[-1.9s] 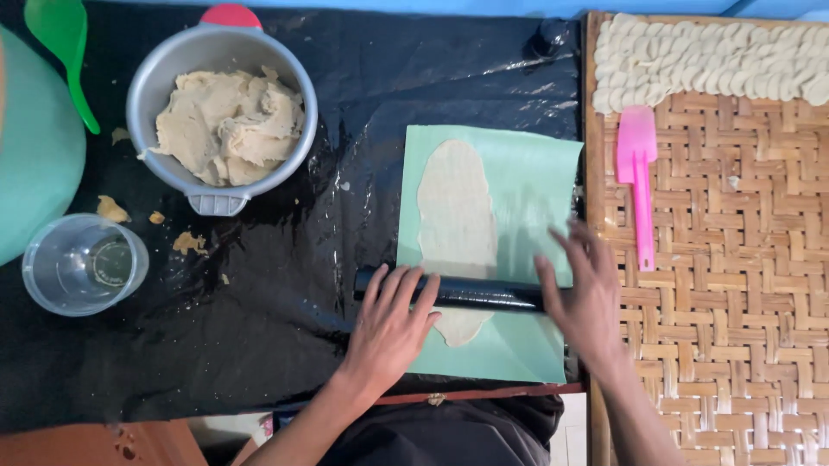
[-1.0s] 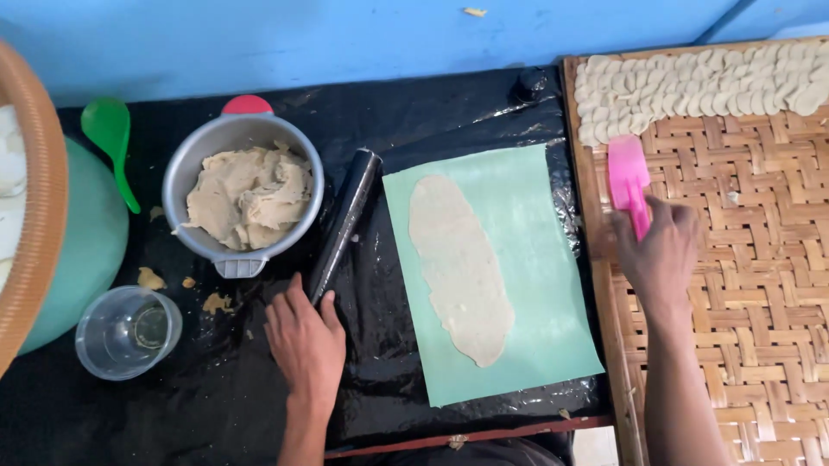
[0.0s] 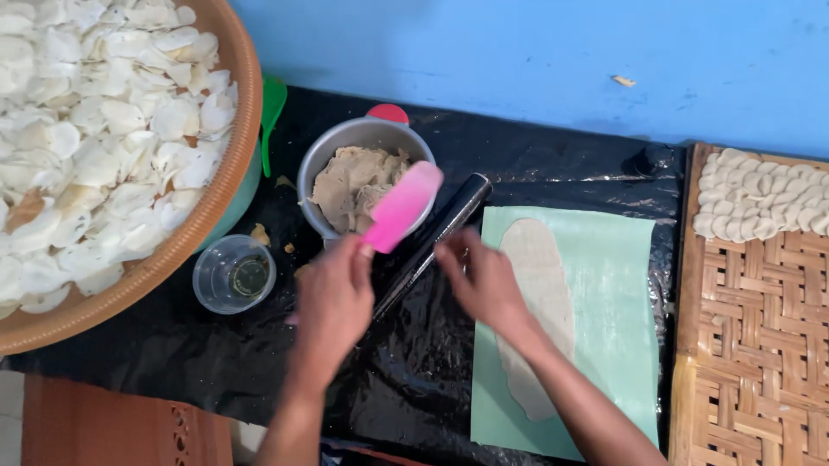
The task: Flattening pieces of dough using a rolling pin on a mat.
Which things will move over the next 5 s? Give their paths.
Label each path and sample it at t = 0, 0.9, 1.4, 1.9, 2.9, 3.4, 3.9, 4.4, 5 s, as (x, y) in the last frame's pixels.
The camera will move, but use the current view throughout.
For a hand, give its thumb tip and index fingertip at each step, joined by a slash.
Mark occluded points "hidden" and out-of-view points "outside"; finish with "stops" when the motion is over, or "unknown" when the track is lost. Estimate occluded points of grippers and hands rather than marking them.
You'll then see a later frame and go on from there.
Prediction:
pink spatula: (376, 237) (362, 197) (366, 209) (352, 225) (521, 256) (512, 269) (544, 245) (522, 257) (541, 255)
small dough lump: hidden hidden (426, 183) (427, 186) (607, 244) (604, 249) (608, 260) stops
left hand: (364, 244)/(364, 246) (381, 183)/(377, 187) (402, 195)/(388, 202) (378, 198)/(367, 206) (512, 275)/(552, 243) (498, 289)/(537, 257) (562, 253)/(580, 238) (543, 270)/(547, 255) (569, 262)/(571, 245)
right hand: (439, 250)/(448, 242) (418, 209)/(430, 189) (418, 212)/(431, 194) (419, 216)/(430, 191) (621, 227)/(634, 214) (619, 228)/(630, 217) stops

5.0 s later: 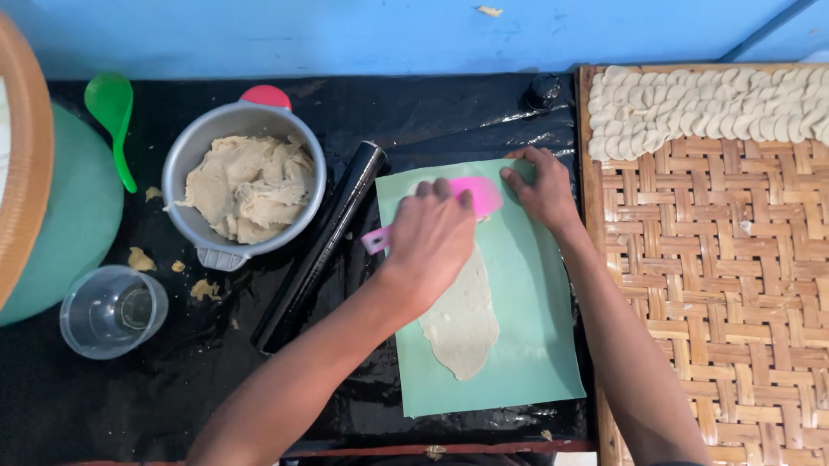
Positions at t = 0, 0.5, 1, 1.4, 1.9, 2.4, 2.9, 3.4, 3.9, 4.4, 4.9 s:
black rolling pin: (319, 247) (319, 247) (319, 247) (327, 245) (392, 239) (425, 215) (433, 253) (429, 238) (425, 205) (434, 185) (434, 197)
pink spatula: (434, 217) (417, 243) (263, 212) (237, 225) stops
small dough lump: (483, 215) (466, 205) (441, 218) stops
left hand: (453, 220)/(454, 201) (420, 254)/(435, 223) (269, 217)/(256, 202) (315, 276)/(295, 266) (358, 273)/(349, 233) (418, 241)/(400, 186) (423, 302)/(416, 251) (419, 260)/(417, 224) (431, 207)/(403, 160) (435, 193)/(407, 171) (430, 219)/(411, 188)
right hand: (504, 174)/(511, 158) (502, 173)/(509, 159) (507, 177)/(516, 163) (507, 182)/(516, 168) (519, 176)/(521, 167) (476, 174)/(481, 140) (496, 263)/(508, 217) (489, 212)/(501, 208) (466, 152)/(478, 115) (492, 84)/(498, 100) (465, 131)/(477, 139)

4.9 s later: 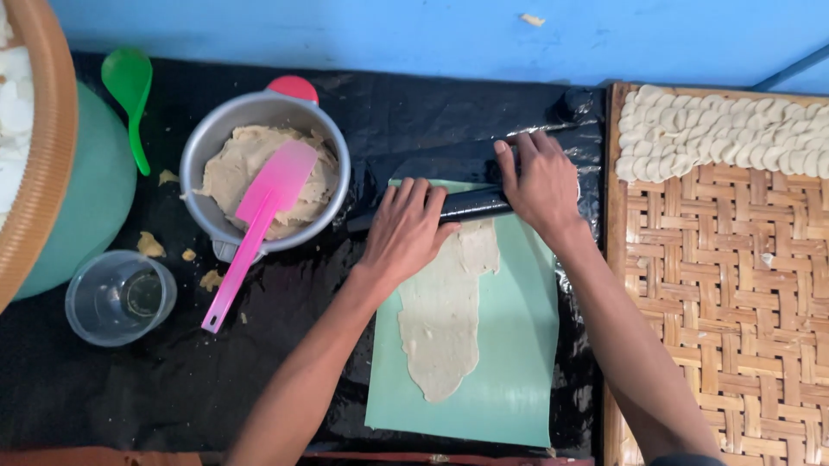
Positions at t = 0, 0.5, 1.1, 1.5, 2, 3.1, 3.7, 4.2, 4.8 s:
black rolling pin: (460, 206) (463, 233) (469, 238) (475, 255) (487, 291) (473, 211) (477, 258) (477, 245) (490, 293)
left hand: (457, 231)/(440, 197) (480, 290)/(443, 227) (456, 201)/(428, 164) (468, 250)/(434, 207) (448, 326)/(449, 277) (450, 166)/(420, 125) (459, 277)/(430, 226) (447, 210)/(416, 168) (464, 316)/(438, 263)
right hand: (502, 144)/(512, 152) (518, 221)/(532, 177) (508, 183)/(521, 150) (526, 230)/(536, 190) (533, 307)/(548, 261) (505, 154)/(524, 118) (519, 256)/(532, 211) (507, 199)/(525, 160) (536, 305)/(552, 259)

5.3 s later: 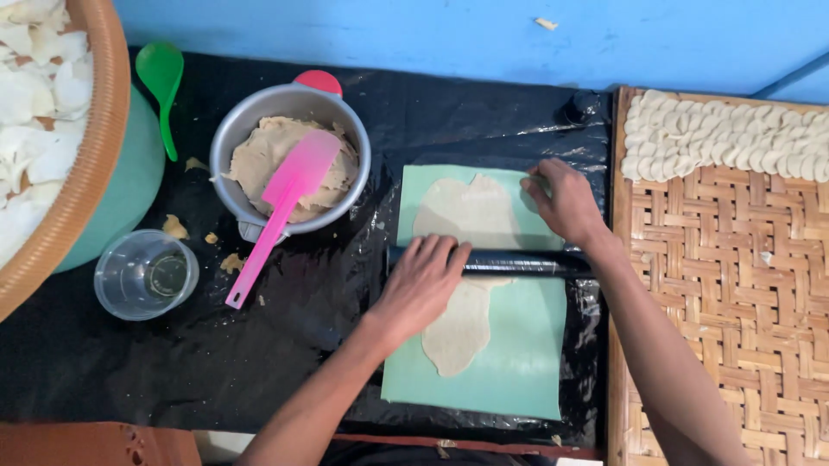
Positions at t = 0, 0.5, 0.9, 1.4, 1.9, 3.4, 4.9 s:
black rolling pin: (496, 263) (486, 219) (496, 248) (496, 288) (496, 246) (485, 254) (455, 287)
light green mat: (479, 287) (474, 251) (474, 251) (474, 251) (474, 251) (468, 219) (467, 218)
flattened dough sheet: (462, 272) (462, 236) (462, 236) (462, 236) (462, 236) (459, 206) (458, 206)
left hand: (443, 274)/(462, 245) (462, 192)/(437, 154) (465, 255)/(438, 206) (453, 322)/(443, 276) (464, 202)/(437, 159) (434, 278)/(437, 244) (415, 326)/(402, 298)
right hand: (526, 181)/(533, 174) (527, 162)/(554, 123) (542, 225)/(561, 186) (540, 322)/(563, 280) (540, 216)/(559, 181) (500, 343)/(501, 314) (500, 360)/(500, 336)

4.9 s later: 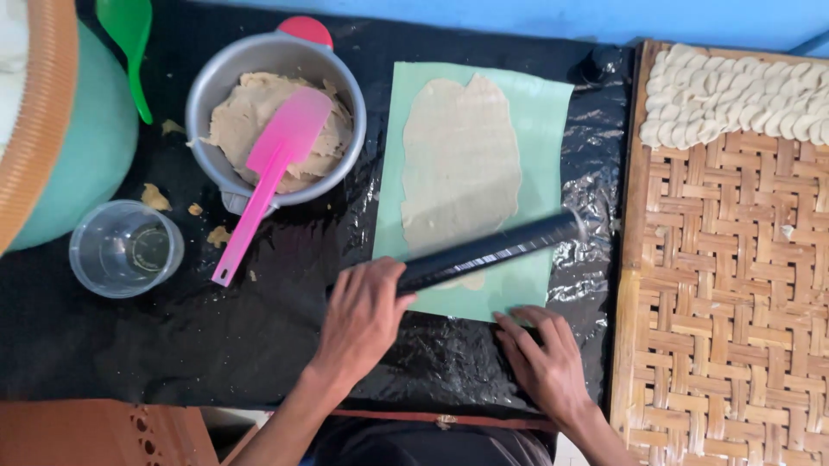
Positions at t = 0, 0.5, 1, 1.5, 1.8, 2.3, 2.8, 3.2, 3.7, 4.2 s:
black rolling pin: (457, 261) (357, 219) (367, 220) stops
pink spatula: (272, 173) (272, 173) (271, 180) (246, 181) (246, 159) (251, 138) (269, 143) (279, 164) (267, 171) (265, 170)
light green mat: (469, 192) (470, 210) stops
flattened dough sheet: (460, 179) (463, 198) (471, 192) stops
left hand: (416, 301)/(402, 272) (342, 266)/(313, 245) (243, 216)/(234, 207) (203, 183)/(205, 200) (237, 166)/(242, 171) (272, 129)/(253, 145) (302, 127)/(276, 142) (305, 151)/(285, 166) (281, 154)/(267, 174) (282, 153)/(271, 179)
right hand: (503, 336)/(503, 311) (508, 358)/(493, 336) (428, 271)/(425, 256) (356, 157)/(379, 109) (352, 156)/(373, 105) (349, 154)/(369, 100) (348, 153)/(368, 99) (350, 155)/(370, 101) (347, 163)/(364, 109) (344, 184)/(376, 109)

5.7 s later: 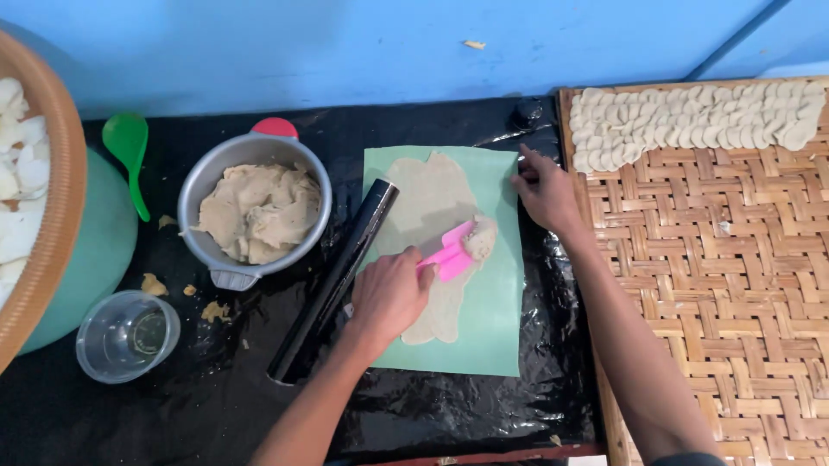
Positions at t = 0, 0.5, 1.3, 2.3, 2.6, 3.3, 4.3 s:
pink spatula: (422, 267) (438, 233) (441, 271) (452, 254) (458, 270) (464, 267) (472, 275)
small dough lump: (479, 238) (474, 200) (496, 211) (489, 214) (490, 214) (488, 215) (481, 218)
left hand: (433, 267)/(418, 269) (439, 248)/(431, 228) (432, 300)/(445, 255) (450, 274)/(457, 235) (460, 296)/(455, 256) (471, 284)/(463, 247) (475, 292)/(466, 260)
right hand: (513, 177)/(523, 145) (509, 184)/(517, 154) (509, 187)/(517, 159) stops

